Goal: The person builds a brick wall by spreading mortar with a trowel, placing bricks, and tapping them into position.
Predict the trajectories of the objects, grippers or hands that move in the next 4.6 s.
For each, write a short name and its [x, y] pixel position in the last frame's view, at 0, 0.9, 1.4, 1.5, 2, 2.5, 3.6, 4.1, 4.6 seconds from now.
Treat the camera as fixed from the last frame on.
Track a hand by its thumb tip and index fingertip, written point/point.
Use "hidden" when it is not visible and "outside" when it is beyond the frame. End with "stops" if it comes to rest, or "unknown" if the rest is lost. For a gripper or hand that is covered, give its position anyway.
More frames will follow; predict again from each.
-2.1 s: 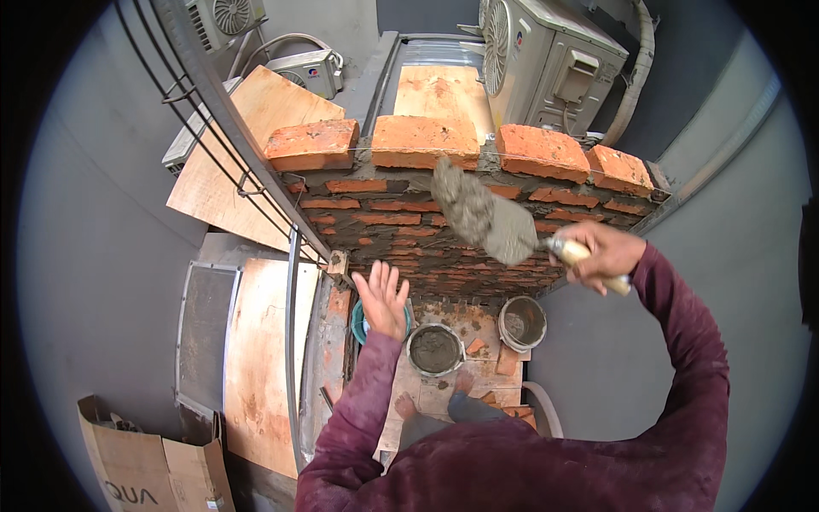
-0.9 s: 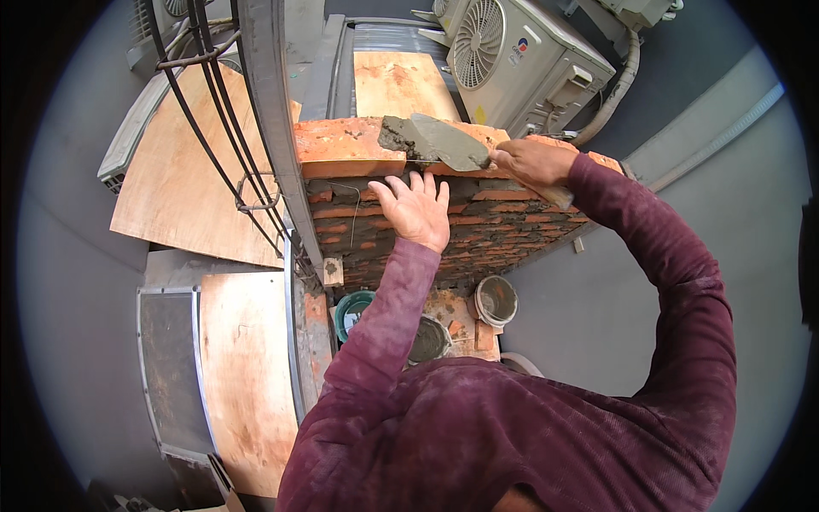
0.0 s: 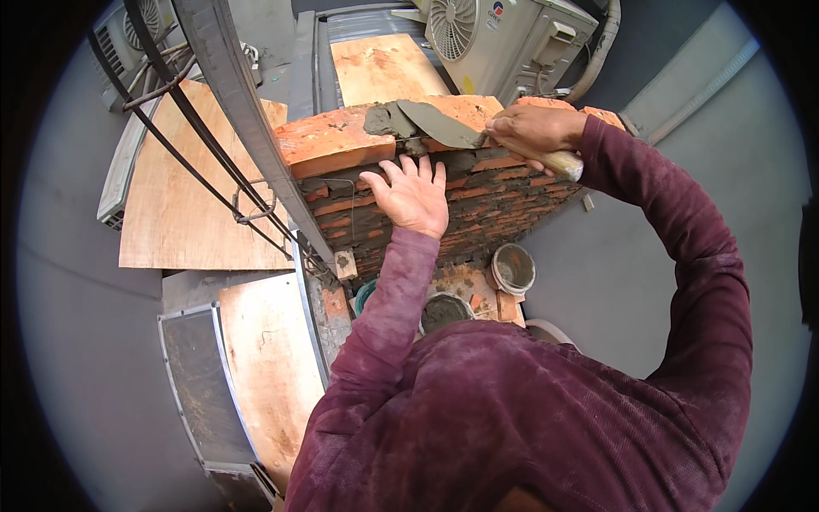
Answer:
metal trowel with wooden handle: [463, 134] [407, 187] [422, 183] [438, 198] [459, 115] [399, 91] [526, 56] [533, 200] [457, 316]
left hand: [353, 176]/[384, 157] [379, 167]/[360, 127] [360, 164]/[361, 137] [364, 163]/[364, 138] [379, 179]/[365, 139] [386, 176]/[377, 136] [376, 180]/[366, 138] [454, 361]/[437, 352] [484, 425]/[463, 419]
right hand: [486, 127]/[499, 150] [419, 229]/[425, 217] [444, 229]/[447, 219] [463, 237]/[465, 226] [503, 125]/[516, 124] [434, 75]/[435, 76] [568, 84]/[564, 65] [587, 228]/[582, 213] [478, 315]/[472, 308]

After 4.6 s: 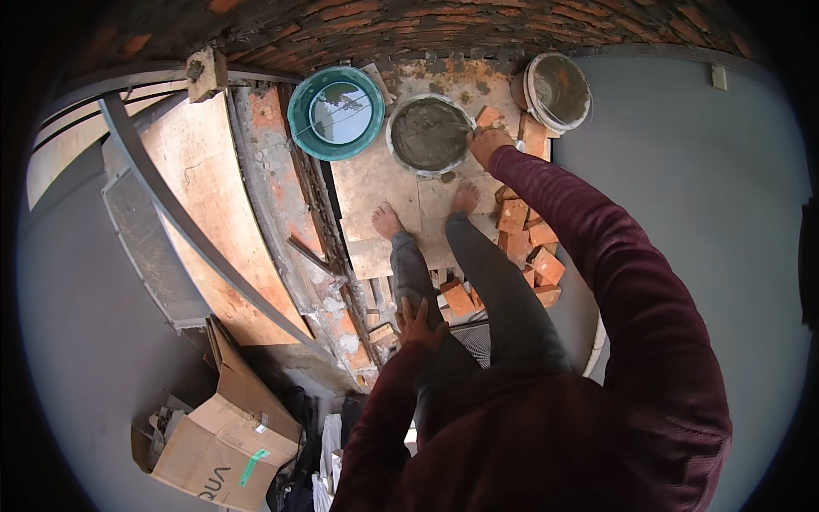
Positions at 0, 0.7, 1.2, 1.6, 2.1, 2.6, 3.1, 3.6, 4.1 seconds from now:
metal trowel with wooden handle: [450, 138] [430, 144] [432, 157] [423, 161] [443, 156] [457, 135] [440, 162] [465, 173] hidden
left hand: [445, 323]/[422, 300] [426, 326]/[415, 307] stops
right hand: [485, 146]/[478, 132] [442, 154]/[450, 157] [437, 170]/[439, 164] [437, 160]/[428, 169] [448, 162]/[451, 163] [472, 162]/[474, 158] [442, 172]/[442, 164] [492, 208]/[481, 180] unknown

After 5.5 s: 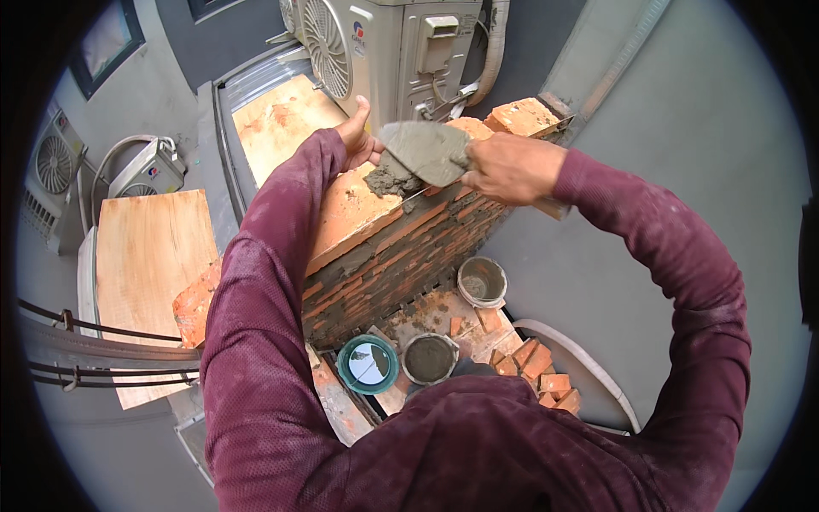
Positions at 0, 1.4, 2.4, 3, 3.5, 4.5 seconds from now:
metal trowel with wooden handle: [443, 155] [437, 190] [395, 108] [446, 86] [470, 137] [402, 270]
left hand: [362, 99]/[393, 161] [377, 98]/[406, 164] [345, 93]/[324, 112] [351, 200]/[343, 197] [339, 207]/[340, 196] [367, 333]/[388, 295]
right hand: [470, 182]/[483, 172] [475, 205]/[491, 207] [432, 92]/[429, 91] [483, 76]/[477, 67] [510, 123]/[501, 117] [417, 306]/[418, 298]

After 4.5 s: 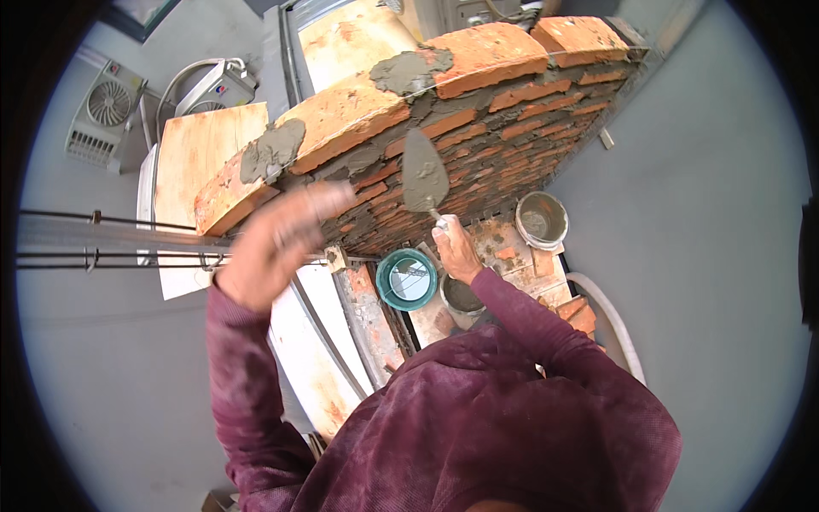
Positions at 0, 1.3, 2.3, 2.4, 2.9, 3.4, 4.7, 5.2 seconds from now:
metal trowel with wooden handle: [426, 183] [485, 296] [498, 297] [507, 284] [600, 36] [603, 4] [586, 25] [580, 50]
left hand: [321, 234]/[352, 197] [499, 392]/[488, 382] [466, 369]/[460, 363] [467, 353]/[465, 347] outside outside/[526, 38] outside/[531, 38] outside/[540, 42]
right hand: [435, 223]/[440, 215] [493, 300]/[490, 296] [524, 309]/[512, 294] [546, 297]/[529, 282] [660, 79]/[638, 56] [647, 52]/[648, 41] [641, 63]/[647, 60] [619, 63]/[630, 78]

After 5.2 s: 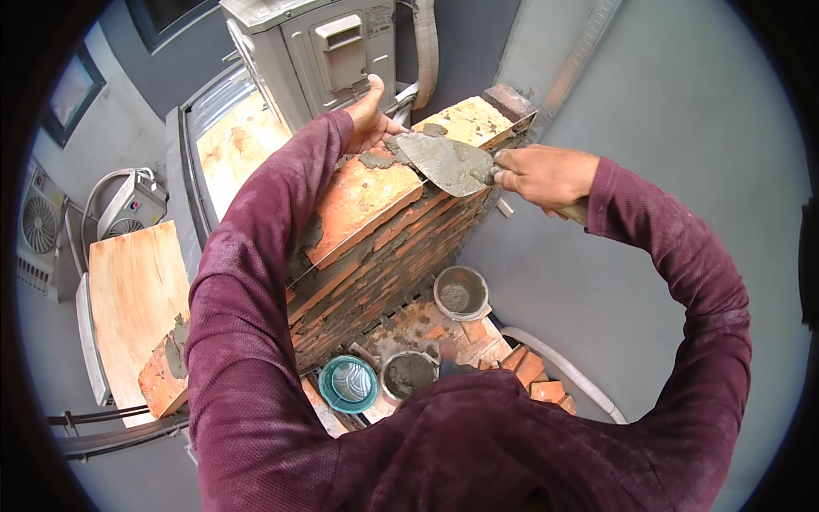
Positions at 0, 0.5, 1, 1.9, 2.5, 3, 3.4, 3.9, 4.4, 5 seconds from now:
metal trowel with wooden handle: [458, 168] [444, 173] [439, 185] [430, 93] [421, 228] [401, 270] [411, 359] [416, 362] [413, 381] [418, 388]
left hand: [384, 75]/[422, 144] [384, 75]/[417, 145] [378, 75]/[414, 144] [385, 179]/[350, 200] [400, 420]/[401, 423] [415, 477]/[404, 470] [455, 474]/[435, 466] [459, 476]/[449, 467] unknown
right hand: [503, 173]/[517, 180] [486, 188]/[502, 189] [472, 197]/[486, 215] [460, 73]/[458, 63] [420, 279]/[416, 283] [410, 308]/[407, 316] [429, 381]/[433, 365] [424, 366]/[421, 361] [424, 386]/[430, 386] [431, 393]/[430, 390]

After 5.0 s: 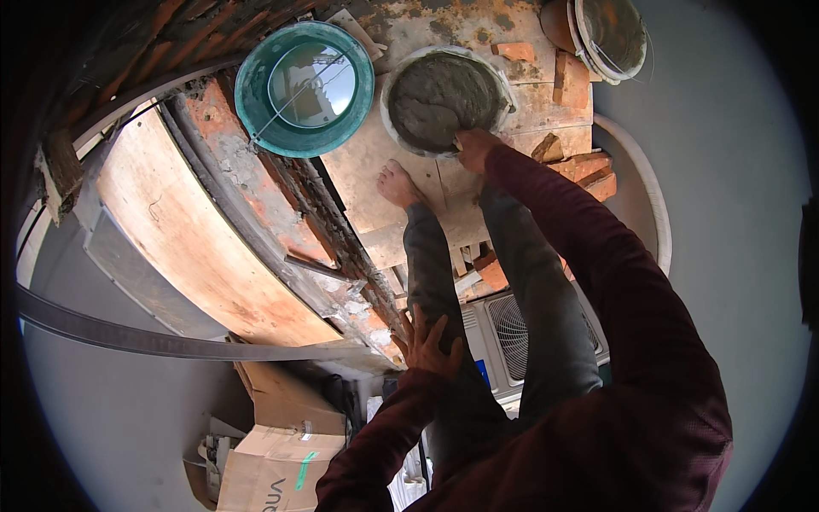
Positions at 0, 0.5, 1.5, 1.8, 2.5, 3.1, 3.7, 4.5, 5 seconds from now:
metal trowel with wooden handle: [439, 129] [463, 126] hidden hidden hidden hidden hidden hidden hidden
left hand: [457, 345]/[444, 319] [438, 336]/[421, 305] [349, 242]/[335, 232] [376, 229]/[369, 220] [303, 215]/[306, 218] [269, 251]/[274, 247] [340, 181]/[337, 194] [405, 181]/[407, 171] unknown
right hand: [463, 151]/[458, 142] [498, 165]/[486, 136] unknown

